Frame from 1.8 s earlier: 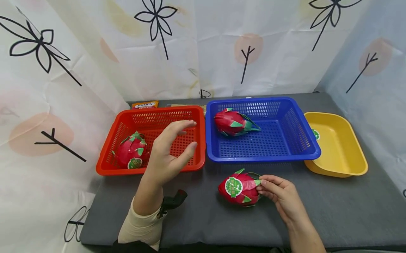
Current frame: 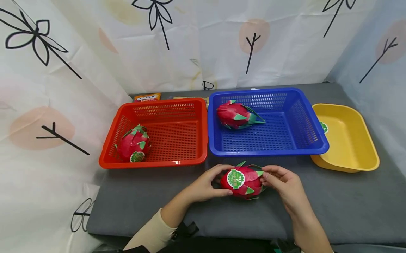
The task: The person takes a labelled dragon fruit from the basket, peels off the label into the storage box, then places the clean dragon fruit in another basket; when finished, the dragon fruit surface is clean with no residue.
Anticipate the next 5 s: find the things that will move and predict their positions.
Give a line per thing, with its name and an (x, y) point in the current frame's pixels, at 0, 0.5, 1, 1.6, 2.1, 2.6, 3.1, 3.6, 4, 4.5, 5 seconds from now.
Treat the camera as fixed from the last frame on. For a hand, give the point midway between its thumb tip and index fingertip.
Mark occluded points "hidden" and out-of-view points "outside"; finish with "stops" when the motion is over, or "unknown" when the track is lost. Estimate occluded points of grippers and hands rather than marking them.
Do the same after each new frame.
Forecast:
elongated dragon fruit with long green tips: (242, 181) (242, 181) (243, 180) (244, 182) (246, 184) (246, 180) (247, 181) (249, 180) (249, 181) (251, 180) (254, 182)
round green and white label: (235, 179) (235, 179) (235, 179) (237, 182) (240, 186) (240, 182) (241, 183) (243, 182) (243, 183) (246, 183) (250, 188)
left hand: (233, 181) (232, 180) (233, 182) (236, 184) (239, 188) (237, 185) (238, 187) (239, 187) (238, 188) (240, 190) (244, 193)
right hand: (262, 173) (260, 179) (247, 190) (246, 191) (250, 191) (242, 201) (242, 199) (243, 197) (241, 197) (247, 198) (253, 203)

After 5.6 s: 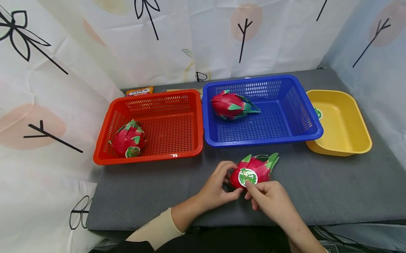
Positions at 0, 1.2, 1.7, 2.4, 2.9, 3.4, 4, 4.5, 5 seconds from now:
elongated dragon fruit with long green tips: (251, 172) (253, 169) stops
round green and white label: (247, 177) (250, 174) (251, 172) (252, 173) (253, 174) (251, 173) (277, 164) (310, 140) (335, 119)
left hand: (239, 180) (244, 175) stops
right hand: (246, 192) (252, 184) (254, 180) (256, 179) (256, 180) (254, 176) (282, 167) (314, 148) (337, 126)

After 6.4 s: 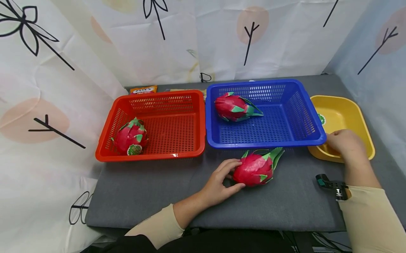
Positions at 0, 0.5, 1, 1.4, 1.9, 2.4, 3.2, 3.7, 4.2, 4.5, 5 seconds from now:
elongated dragon fruit with long green tips: (254, 169) (254, 169) (254, 169) (254, 169) (254, 169) (253, 169) (263, 172) (267, 172) (269, 175) (267, 167) (248, 125)

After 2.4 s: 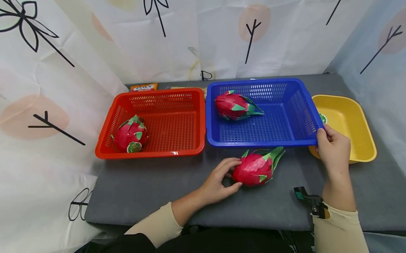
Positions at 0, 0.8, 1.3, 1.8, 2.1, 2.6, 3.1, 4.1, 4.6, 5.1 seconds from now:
elongated dragon fruit with long green tips: (253, 169) (263, 171) (266, 172) (267, 175) (264, 167) (246, 124) (240, 119) (238, 131) (238, 131) (235, 132)
left hand: (242, 176) (255, 169) (266, 163) (264, 166) (259, 158) (241, 113) (237, 109) (237, 123) (240, 124) (243, 131)
right hand: (324, 124) (323, 124) (323, 123) (322, 124) (322, 124) (323, 124) (323, 124) (323, 124) (324, 125) (310, 109)

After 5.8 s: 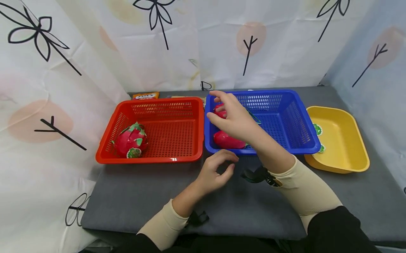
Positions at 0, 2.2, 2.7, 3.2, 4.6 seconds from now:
plump round dragon fruit: (131, 141) (147, 136) (162, 130) (206, 141) (262, 189)
round green and white label: (134, 153) (145, 143) (166, 136) (219, 152) (266, 202)
left hand: (235, 164) (227, 174) (233, 170) (232, 167) (237, 171)
right hand: (208, 104) (145, 128) (168, 116) (222, 128) (273, 182)

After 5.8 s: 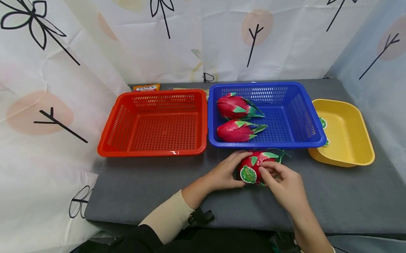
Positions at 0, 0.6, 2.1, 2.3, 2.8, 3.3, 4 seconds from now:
round green and white label: (248, 174) (248, 174) (249, 176) (251, 177) (252, 175) (257, 174) (298, 160)
right hand: (259, 168) (259, 182) (252, 184) (254, 183) (255, 182) (262, 179) (299, 161)

